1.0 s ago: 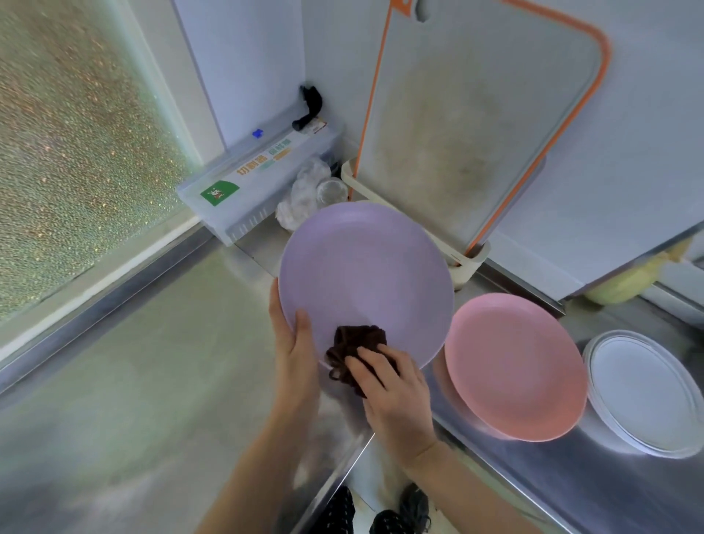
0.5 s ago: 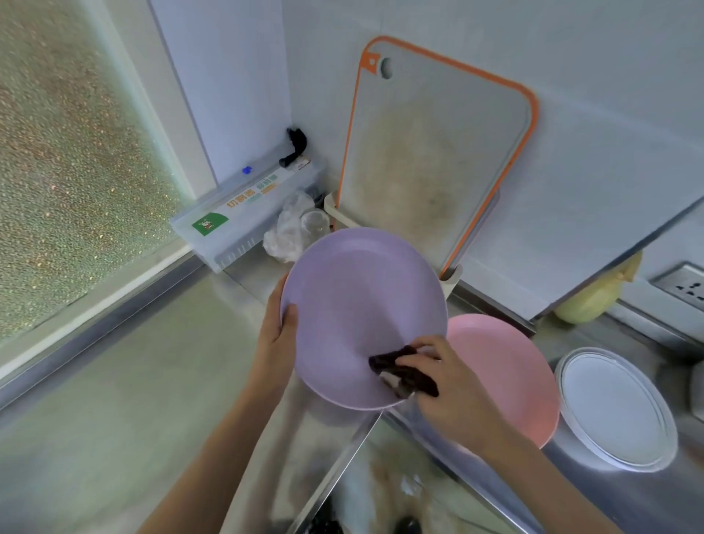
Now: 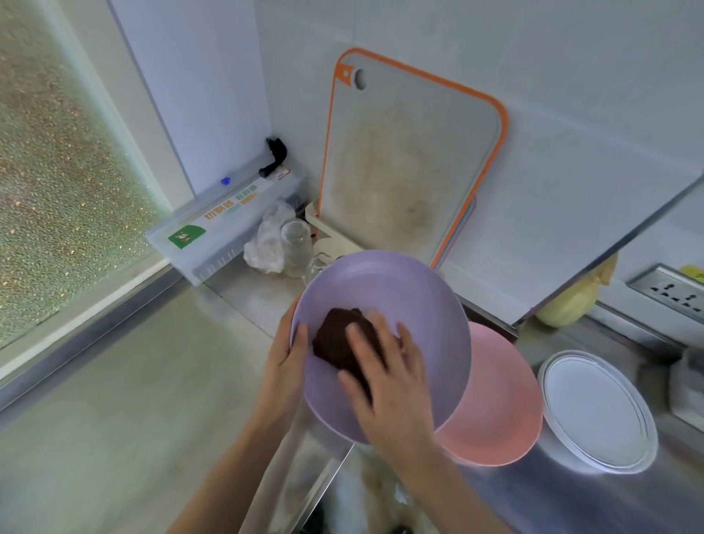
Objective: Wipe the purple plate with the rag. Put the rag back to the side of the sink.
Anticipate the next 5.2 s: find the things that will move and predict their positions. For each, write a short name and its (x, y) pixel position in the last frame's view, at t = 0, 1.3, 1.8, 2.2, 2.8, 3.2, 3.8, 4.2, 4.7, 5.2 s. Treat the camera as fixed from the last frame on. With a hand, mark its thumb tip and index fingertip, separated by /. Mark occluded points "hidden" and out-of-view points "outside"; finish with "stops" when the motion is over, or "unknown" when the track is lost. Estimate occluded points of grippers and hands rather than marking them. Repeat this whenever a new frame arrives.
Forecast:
purple plate: (382, 346) (390, 342) (360, 322) (379, 314) (449, 351) (487, 402) (479, 398) (475, 389) stops
dark brown rag: (344, 340) (388, 253) (389, 363) (366, 376) (512, 400) (566, 426) (538, 441) (525, 431) (548, 436) outside
left hand: (309, 319)/(315, 293) (321, 311)/(323, 279) (298, 313)/(299, 282) (314, 314)/(310, 288) (383, 328)/(397, 306) (442, 346)/(452, 325) (431, 374)/(422, 350) (435, 366)/(424, 344) (435, 351)/(424, 325) outside
right hand: (348, 365)/(355, 323) (382, 288)/(385, 247) (378, 387)/(383, 372) (369, 378)/(360, 369) (506, 395)/(550, 384) (562, 419)/(567, 404) (544, 434)/(544, 427) (532, 422)/(532, 419) (552, 427)/(553, 424) outside

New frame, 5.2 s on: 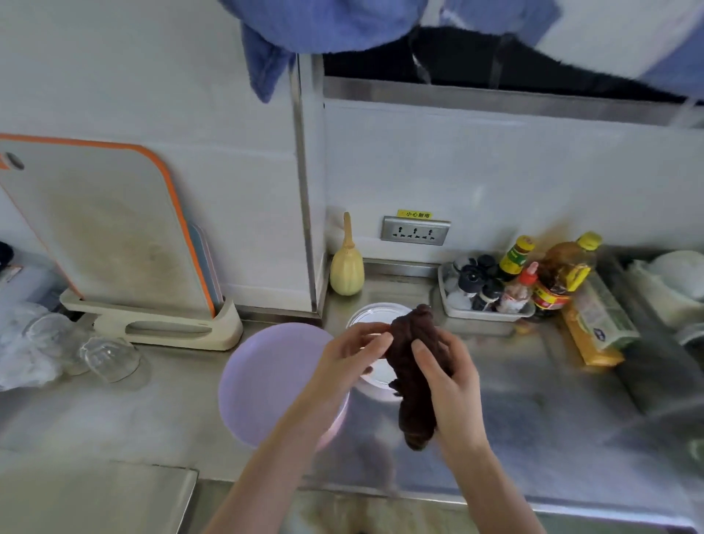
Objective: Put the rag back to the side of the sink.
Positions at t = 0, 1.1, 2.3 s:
dark brown rag: (416, 372) outside outside
left hand: (390, 337)/(397, 334) outside outside
right hand: (415, 346)/(416, 332) outside outside

